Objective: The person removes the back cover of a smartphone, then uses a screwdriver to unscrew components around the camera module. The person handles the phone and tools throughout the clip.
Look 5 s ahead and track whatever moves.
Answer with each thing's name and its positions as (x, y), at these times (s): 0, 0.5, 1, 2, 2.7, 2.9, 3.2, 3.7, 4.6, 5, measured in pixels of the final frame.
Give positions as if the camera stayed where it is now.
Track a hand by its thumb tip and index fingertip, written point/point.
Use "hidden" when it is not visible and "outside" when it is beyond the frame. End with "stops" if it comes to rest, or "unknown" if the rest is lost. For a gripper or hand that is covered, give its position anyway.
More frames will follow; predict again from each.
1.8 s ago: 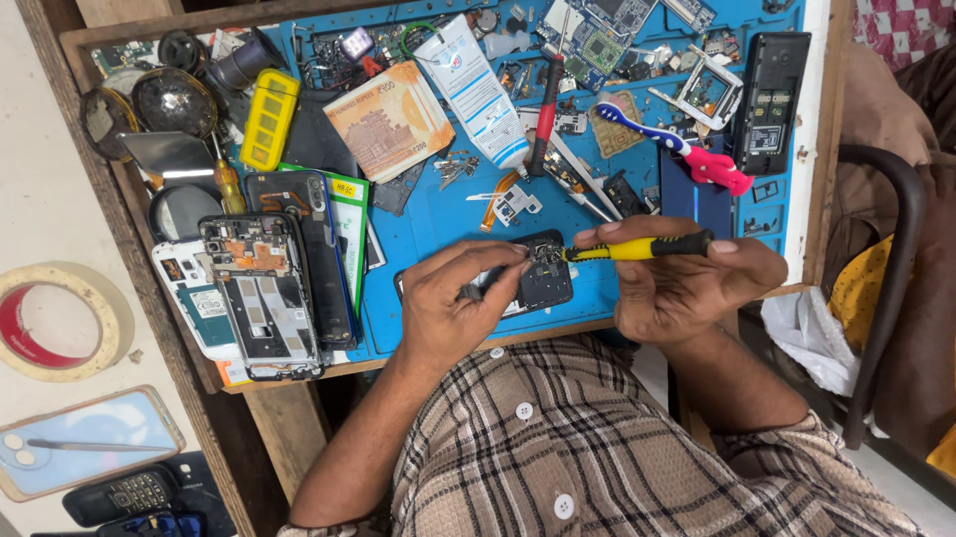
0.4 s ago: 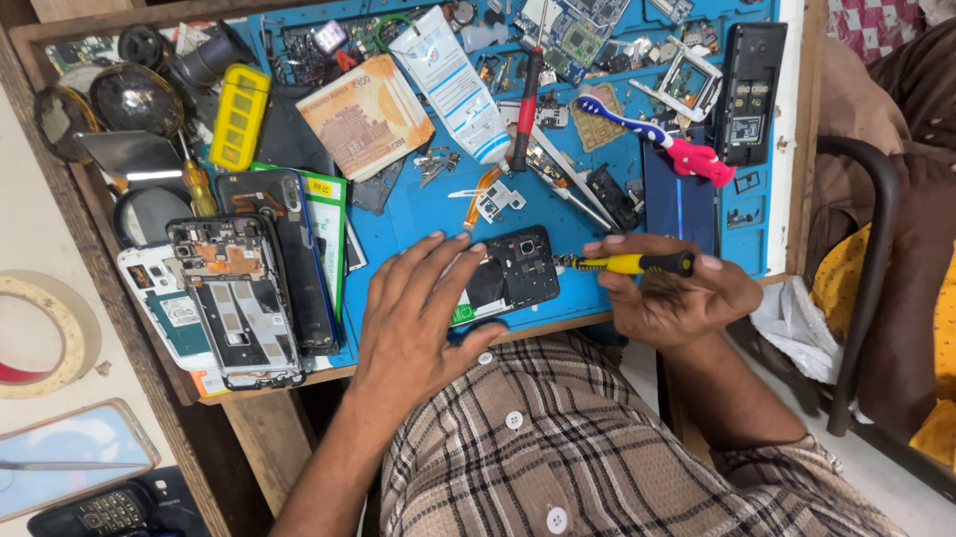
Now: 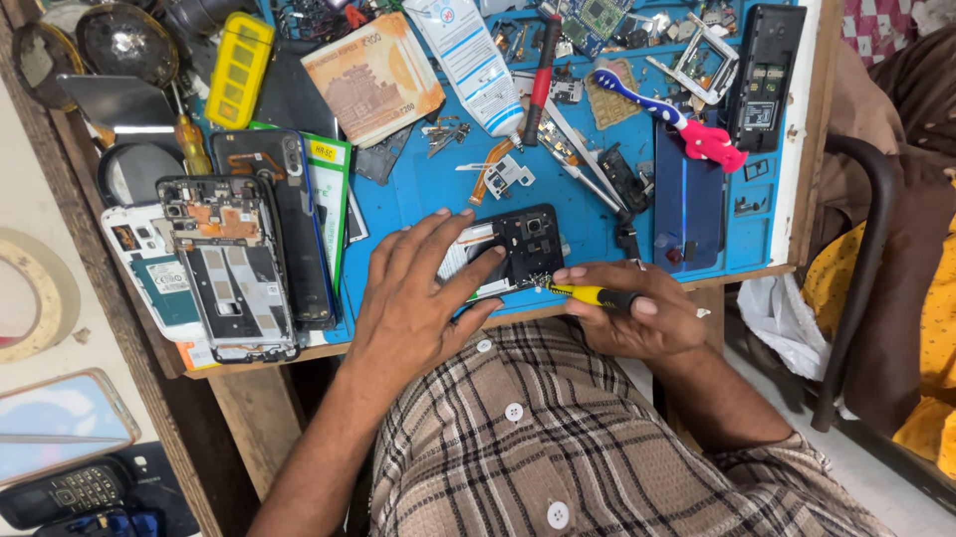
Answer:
yellow and black screwdriver: (589, 295) (564, 313) (554, 313) (551, 304) (543, 300) (539, 303) (542, 295) (556, 286) (657, 179) (658, 186)
left hand: (495, 309)/(493, 253) (493, 309)/(491, 257) (494, 309)/(494, 257) (490, 307)/(490, 253) (489, 305)/(486, 251) (490, 305)/(488, 250) (488, 305)/(487, 250) (490, 304)/(487, 249) (549, 221)/(537, 207) (544, 217)/(537, 212)
right hand: (565, 302)/(634, 301) (544, 321)/(594, 325) (540, 325)/(570, 323) (546, 328)/(573, 306) (542, 315)/(566, 302) (533, 321)/(555, 288) (526, 316)/(556, 294) (536, 306)/(582, 269) (642, 192)/(733, 149) (635, 199)/(732, 165)

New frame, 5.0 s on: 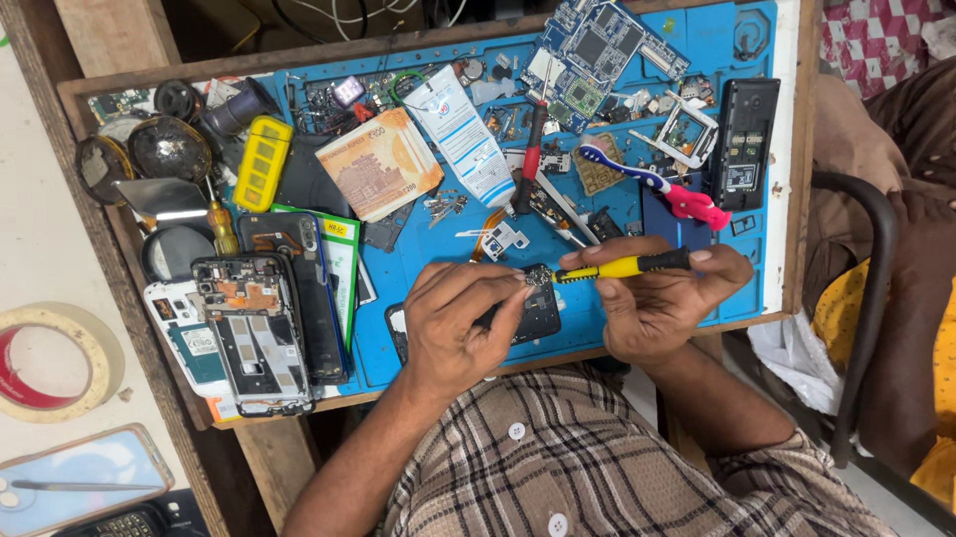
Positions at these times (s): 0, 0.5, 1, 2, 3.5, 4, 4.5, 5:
yellow and black screwdriver: (620, 267) (642, 282) (640, 290) (630, 295) (588, 307) (562, 309) stops
left hand: (526, 292)/(519, 289) (522, 292)/(520, 289) (521, 295)/(521, 290) (520, 303)/(523, 293) (515, 357)/(495, 286) (509, 354)/(495, 288) (509, 356)/(495, 289) (503, 354)/(494, 305)
right hand: (602, 276)/(679, 251) (626, 287)/(713, 276) (625, 291)/(708, 285) (613, 303)/(696, 294) (565, 308)/(619, 312) (553, 330)/(590, 305) (543, 332)/(569, 305) (544, 336)/(583, 305)

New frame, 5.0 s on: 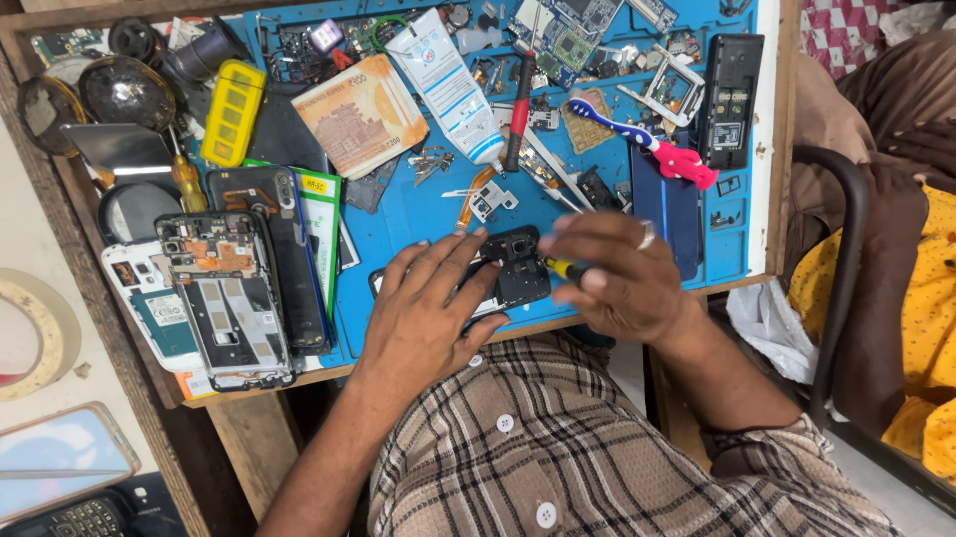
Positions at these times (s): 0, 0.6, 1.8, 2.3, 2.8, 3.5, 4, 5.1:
yellow and black screwdriver: (562, 267) (572, 259) (573, 260) (637, 208) (634, 206) (640, 207) (626, 193) (623, 199)
left hand: (500, 324)/(490, 272) (485, 319)/(458, 293) (503, 326)/(491, 258) (556, 289)/(538, 254) (559, 275)/(546, 255) (556, 272)/(549, 264) (564, 276)/(546, 259) (548, 271)/(538, 253)
right hand: (545, 299)/(594, 257) (544, 284)/(587, 249) (563, 272)/(610, 252) (637, 223)/(694, 172) (624, 213)/(695, 144) (616, 211)/(702, 150) (619, 200)/(671, 129) (613, 202)/(678, 134)

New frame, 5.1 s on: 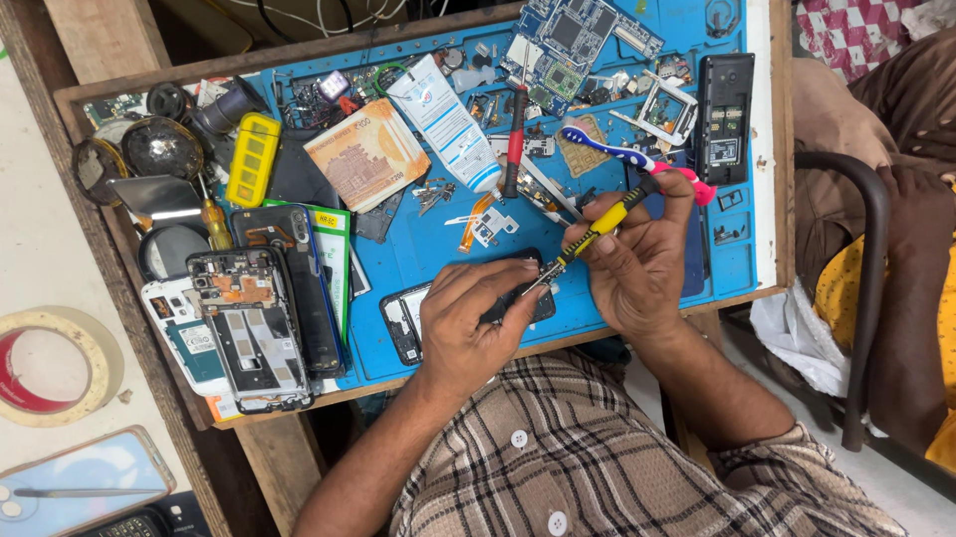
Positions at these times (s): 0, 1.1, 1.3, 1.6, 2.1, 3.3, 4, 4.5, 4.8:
yellow and black screwdriver: (608, 221) (620, 241) (630, 244) (664, 258) (653, 244) (625, 281) (462, 325) (428, 351) (430, 351)
left hand: (541, 292)/(529, 275) (530, 284)/(529, 273) (529, 283)/(531, 269) (526, 282)/(527, 272) (539, 295)/(533, 272) (528, 282)/(528, 271) (431, 368)/(390, 342) (432, 362)/(403, 330) (432, 356)/(405, 326)
right hand: (597, 224)/(657, 156) (598, 239)/(686, 195) (609, 242)/(698, 203) (641, 264)/(745, 232) (640, 248)/(728, 210) (607, 280)/(690, 275) (463, 329)/(490, 321) (428, 357)/(452, 358) (428, 357)/(458, 356)

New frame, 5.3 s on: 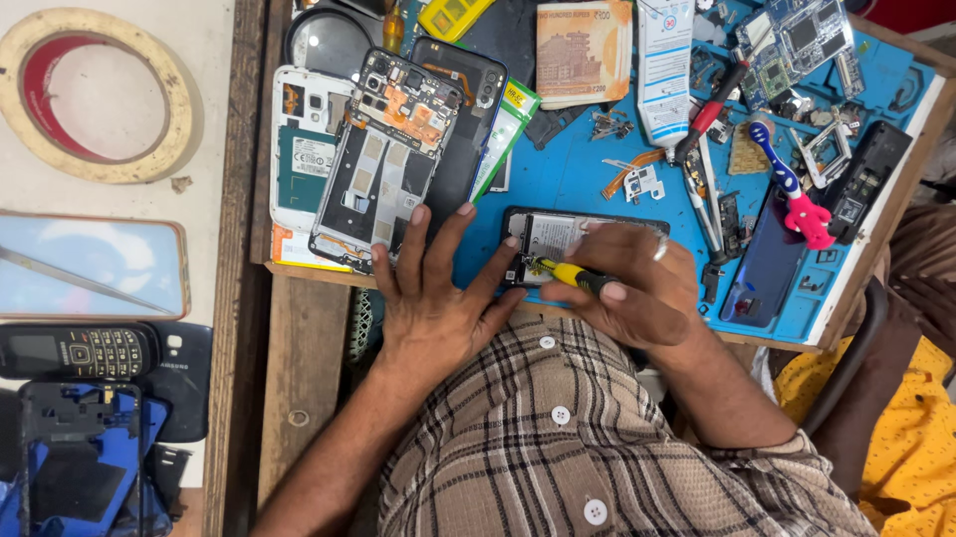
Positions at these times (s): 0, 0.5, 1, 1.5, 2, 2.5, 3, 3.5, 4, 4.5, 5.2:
yellow and black screwdriver: (569, 274) (574, 261) (573, 267) (562, 269) (559, 267) (720, 238) (832, 236) (929, 234) outside (905, 242) (836, 217)
left hand: (523, 296)/(510, 250) (518, 293)/(502, 239) (521, 293)/(500, 234) (519, 296)/(495, 231) (512, 299)/(497, 233) (513, 300)/(495, 238) (698, 333)/(753, 266) (758, 295)/(773, 288) outside (712, 186)/(732, 166) (768, 255)/(774, 218)
right hand: (541, 300)/(604, 277) (551, 305)/(611, 263) (557, 308)/(612, 270) (543, 303)/(596, 272) (544, 299)/(597, 273) (701, 244)/(830, 228) outside outside outside (892, 243)/outside (818, 225)/(889, 210)

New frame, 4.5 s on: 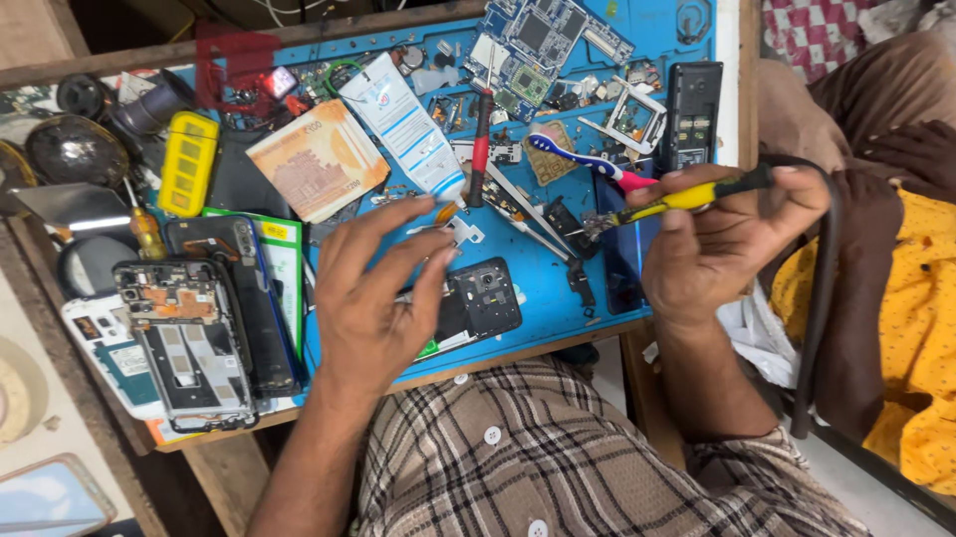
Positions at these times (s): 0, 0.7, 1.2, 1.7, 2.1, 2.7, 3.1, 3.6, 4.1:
yellow and black screwdriver: (689, 197) (608, 204) (598, 200) (605, 202) (600, 201) (586, 258) (638, 259) (605, 264) (605, 253)
left hand: (447, 254)/(442, 239) (531, 287)/(512, 258) (527, 276)/(508, 255) (508, 269)/(508, 251) (511, 270)/(507, 248) (498, 264)/(500, 251) (455, 252)/(461, 245) (457, 261)/(464, 258) (463, 265)/(472, 256)
right hand: (673, 206)/(776, 178) (591, 222)/(658, 173) (581, 204)/(648, 141) (581, 203)/(664, 148) (579, 199)/(660, 141) (558, 256)/(654, 253) (609, 261)/(726, 256) (578, 258)/(686, 262) (577, 250)/(689, 249)

